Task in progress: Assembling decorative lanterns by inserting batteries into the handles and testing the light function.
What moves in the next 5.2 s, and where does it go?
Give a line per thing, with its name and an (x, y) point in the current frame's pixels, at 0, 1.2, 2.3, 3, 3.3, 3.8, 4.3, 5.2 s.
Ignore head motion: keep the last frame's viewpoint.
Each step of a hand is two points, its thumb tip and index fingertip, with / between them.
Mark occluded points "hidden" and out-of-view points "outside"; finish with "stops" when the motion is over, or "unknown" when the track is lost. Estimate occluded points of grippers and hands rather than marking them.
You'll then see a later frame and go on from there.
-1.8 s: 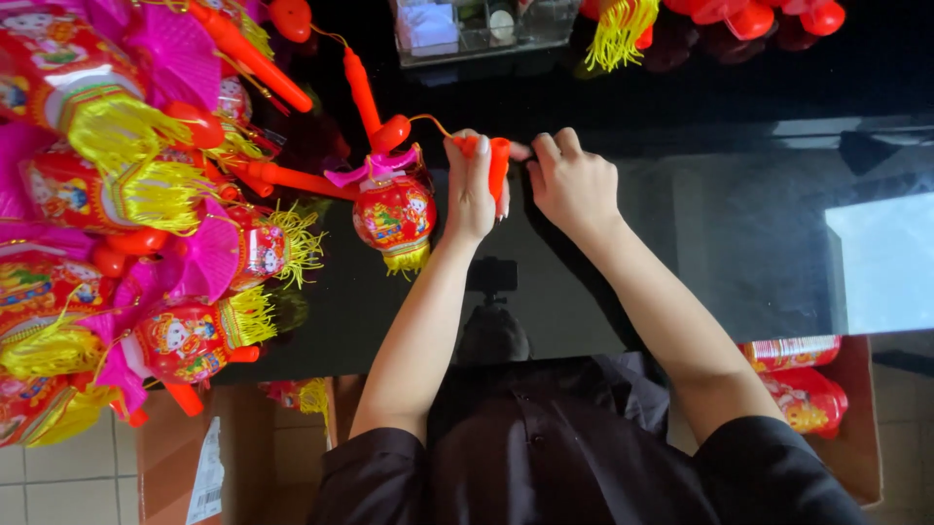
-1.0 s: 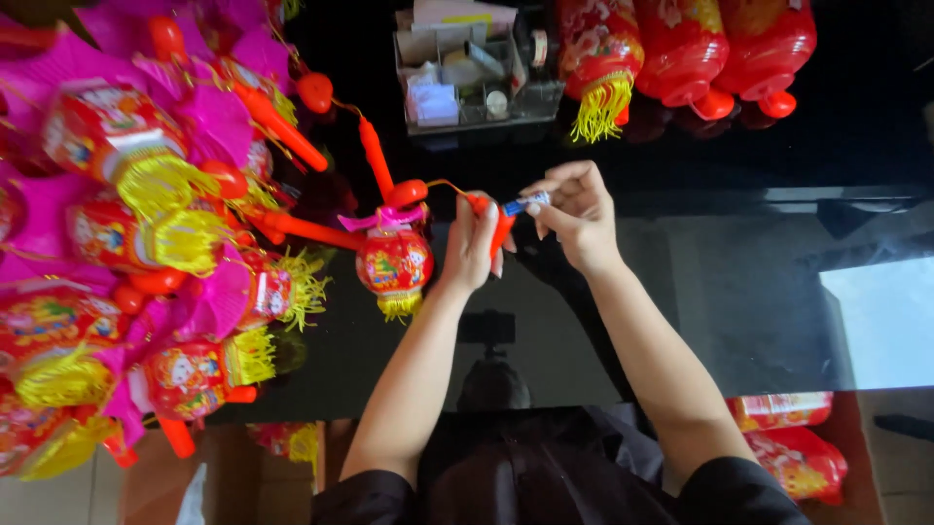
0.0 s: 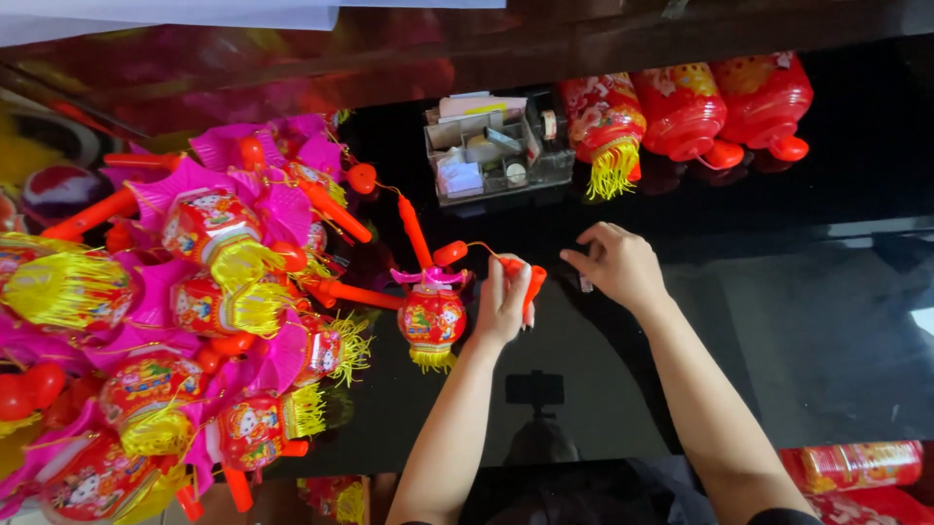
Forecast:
blue and white battery: (585, 281) (547, 262) (533, 259) hidden hidden hidden hidden hidden
left hand: (523, 268)/(524, 267) (526, 268)/(528, 269) (526, 253)/(525, 246) stops
right hand: (566, 256)/(579, 239) (553, 256)/(555, 245) (543, 275)/(536, 265) (540, 282)/(540, 273) (538, 285)/(544, 271) (540, 285)/(542, 273) (536, 290)/(544, 280) (537, 295)/(542, 286)

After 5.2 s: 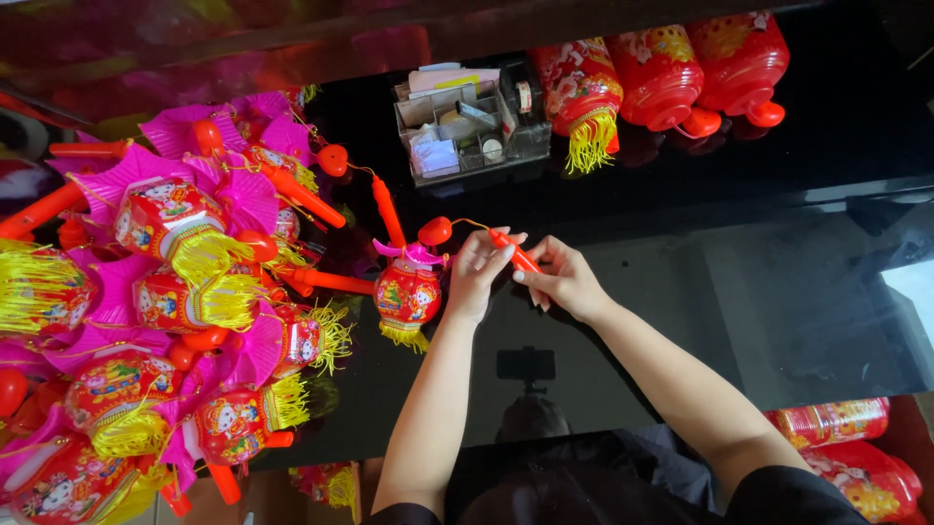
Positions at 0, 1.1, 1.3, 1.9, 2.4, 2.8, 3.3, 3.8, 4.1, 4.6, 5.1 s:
red plastic lantern handle: (521, 260) (516, 252) (521, 258) (522, 266) (517, 278) (521, 269) stops
left hand: (515, 248)/(508, 226) (510, 241)/(501, 218) (514, 242)/(503, 227) (503, 241)/(506, 222) (512, 251)/(515, 239) (513, 246)/(528, 228) stops
right hand: (519, 276)/(524, 267) (520, 261)/(516, 259) (513, 276)/(526, 250) (530, 257)/(517, 264) (514, 265)/(505, 292) (522, 258)/(513, 283) (522, 254)/(512, 281) (526, 252)/(509, 275) (527, 256)/(516, 276) (523, 259)/(513, 277) (520, 245)/(515, 284)

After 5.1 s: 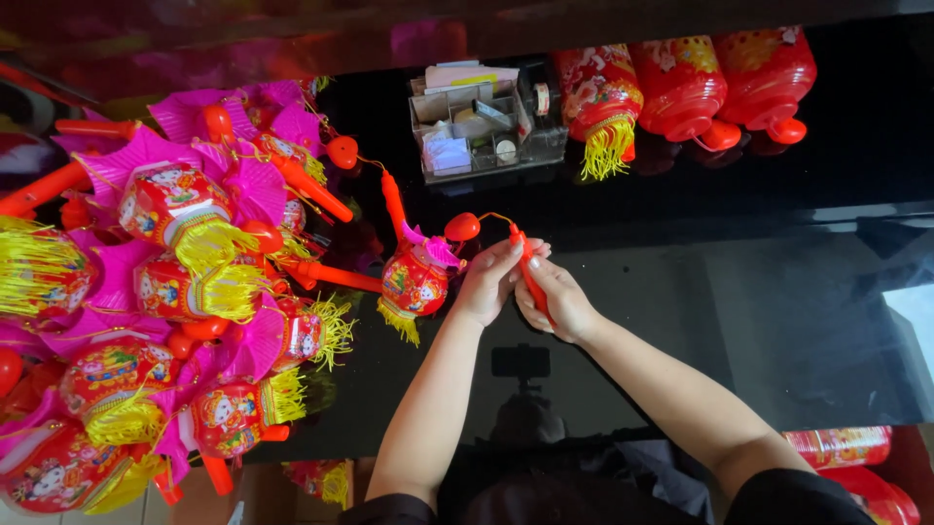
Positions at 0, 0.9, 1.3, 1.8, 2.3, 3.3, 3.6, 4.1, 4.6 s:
small red lantern with pink top and yellow tassel: (416, 281) (416, 281) (416, 281) (428, 274) (444, 276) (491, 271) (498, 260) (502, 256) (510, 268)
red plastic lantern handle: (533, 276) (533, 262) (534, 258) (541, 264) (555, 265) (547, 253) (545, 241) (543, 229) (551, 232)
left hand: (523, 239)/(541, 234) (525, 248)/(542, 236) (543, 279)/(535, 247) (472, 313)/(414, 249) (462, 282)/(426, 266) (470, 276)/(499, 248) (472, 249)/(500, 236) (477, 242)/(499, 226) (481, 247)/(501, 228)
right hand: (530, 250)/(524, 289) (535, 259)/(525, 280) (539, 256)/(525, 265) (538, 252)/(520, 255) (556, 249)/(534, 254) (553, 227)/(528, 259) (557, 220)/(518, 222) (552, 215)/(522, 214) (561, 221)/(535, 222)

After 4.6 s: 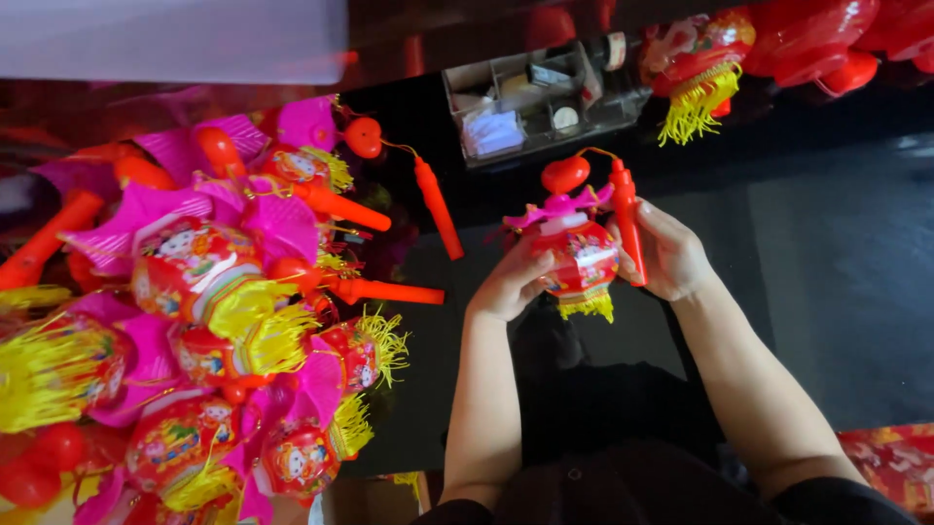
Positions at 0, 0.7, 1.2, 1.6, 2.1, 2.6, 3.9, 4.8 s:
small red lantern with pink top and yellow tassel: (574, 258) (553, 241) (539, 253) (534, 245) (532, 242) (558, 313) (598, 388) (528, 329)
red plastic lantern handle: (628, 223) (625, 231) (619, 244) (618, 239) (615, 246) (640, 290) (669, 376) (640, 328)
left hand: (550, 255)/(567, 223) (533, 247)/(550, 221) (520, 255)/(542, 229) (508, 245)/(538, 225) (512, 249)/(528, 220) (549, 331)/(570, 300) (607, 444)/(634, 440) (553, 355)/(508, 324)
right hand: (641, 210)/(606, 210) (631, 215)/(603, 212) (625, 221)/(595, 222) (623, 220)/(595, 223) (615, 225)/(589, 225) (650, 258)/(605, 270) (682, 421)/(660, 412) (641, 305)/(611, 301)

